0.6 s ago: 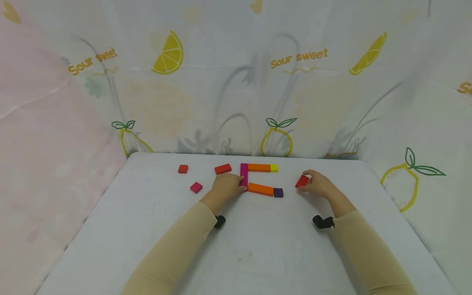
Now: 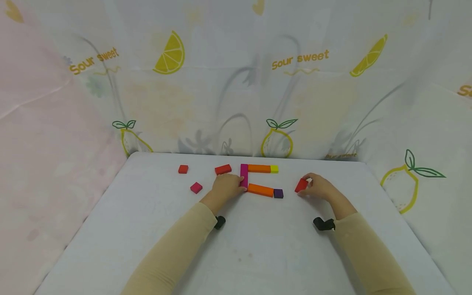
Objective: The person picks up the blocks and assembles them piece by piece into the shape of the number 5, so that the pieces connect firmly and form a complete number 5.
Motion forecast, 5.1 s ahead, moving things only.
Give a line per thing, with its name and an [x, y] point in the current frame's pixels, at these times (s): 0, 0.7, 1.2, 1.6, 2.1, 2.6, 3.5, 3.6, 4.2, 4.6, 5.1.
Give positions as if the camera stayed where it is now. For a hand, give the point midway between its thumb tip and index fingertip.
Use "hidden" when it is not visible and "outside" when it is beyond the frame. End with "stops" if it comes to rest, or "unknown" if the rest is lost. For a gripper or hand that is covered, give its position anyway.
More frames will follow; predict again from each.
red rectangular block: [301, 185] [297, 197] [292, 206] [287, 209] [284, 208] stops
right hand: [297, 187] [292, 200] [287, 209] [282, 211] [279, 210] stops

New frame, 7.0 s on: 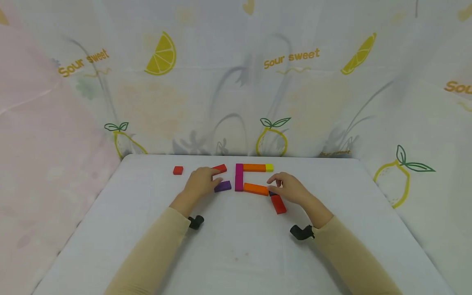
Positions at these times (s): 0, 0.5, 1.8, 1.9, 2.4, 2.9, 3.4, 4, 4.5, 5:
red rectangular block: [219, 169] [219, 169] [218, 170] [219, 170] [217, 170] [215, 172] [213, 175] [212, 179] [214, 188] [217, 196]
purple rectangular block: [223, 186] [223, 186] [223, 186] [223, 186] [222, 186] [223, 186] [223, 191] [227, 197] [237, 203] [245, 207]
left hand: [217, 177] [210, 170] [208, 172] [208, 172] [207, 173] [204, 175] [202, 180] [201, 185] [202, 193] [205, 201]
right hand: [264, 187] [253, 187] [230, 181] [228, 181] [223, 185] [223, 187] [223, 191] [230, 198] [238, 203] [246, 207]

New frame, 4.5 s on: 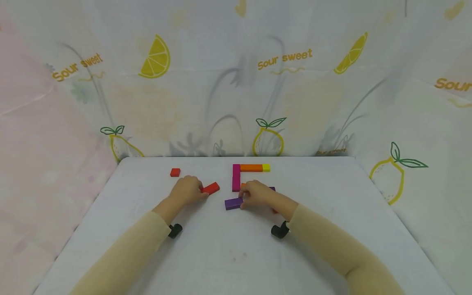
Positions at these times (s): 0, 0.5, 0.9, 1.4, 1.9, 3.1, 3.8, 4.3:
red rectangular block: [211, 189] [214, 197] [218, 204] [224, 212] [229, 217] [239, 226] [248, 228] [251, 229]
purple rectangular block: [234, 203] [242, 207] [248, 211] [253, 215] [258, 218] [264, 222] [268, 223] [271, 222]
left hand: [200, 195] [202, 202] [207, 208] [214, 216] [218, 220] [229, 227] [237, 230] [240, 231]
right hand: [235, 203] [243, 208] [250, 211] [255, 215] [259, 218] [259, 224] [263, 224] [266, 224]

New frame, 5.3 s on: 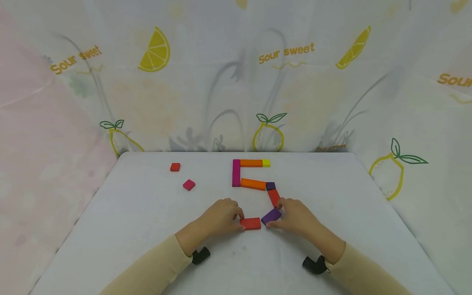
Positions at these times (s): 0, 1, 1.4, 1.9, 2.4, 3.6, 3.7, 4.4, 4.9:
left hand: [240, 225] [243, 226] [243, 226] [243, 226] [243, 226] [243, 225] [243, 224] [226, 211] [207, 198]
right hand: [269, 220] [271, 222] [270, 222] [271, 222] [270, 221] [271, 221] [271, 220] [262, 217] [254, 221]

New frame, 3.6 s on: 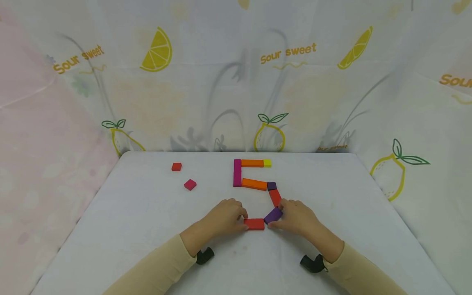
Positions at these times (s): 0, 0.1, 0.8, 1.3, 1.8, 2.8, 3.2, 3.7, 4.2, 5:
small pink square block: [190, 185] [190, 185] [190, 185] [190, 185] [190, 185] [190, 184] [190, 184] [192, 186] [199, 193] [219, 209]
left hand: [244, 225] [244, 224] [227, 211] [208, 198] [192, 187] [186, 184] [186, 184] [188, 188] [195, 195] [217, 211]
right hand: [272, 221] [272, 220] [263, 217] [255, 221] [251, 225] stops

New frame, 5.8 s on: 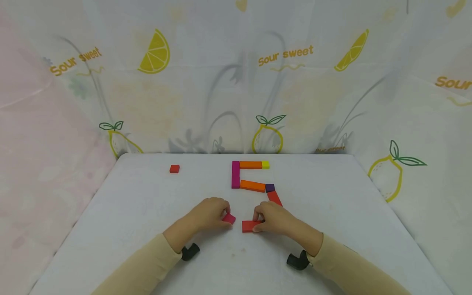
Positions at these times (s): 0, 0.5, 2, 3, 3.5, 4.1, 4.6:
left hand: [226, 222] [230, 223] [230, 225] [202, 194] [184, 177] [172, 167] [170, 168]

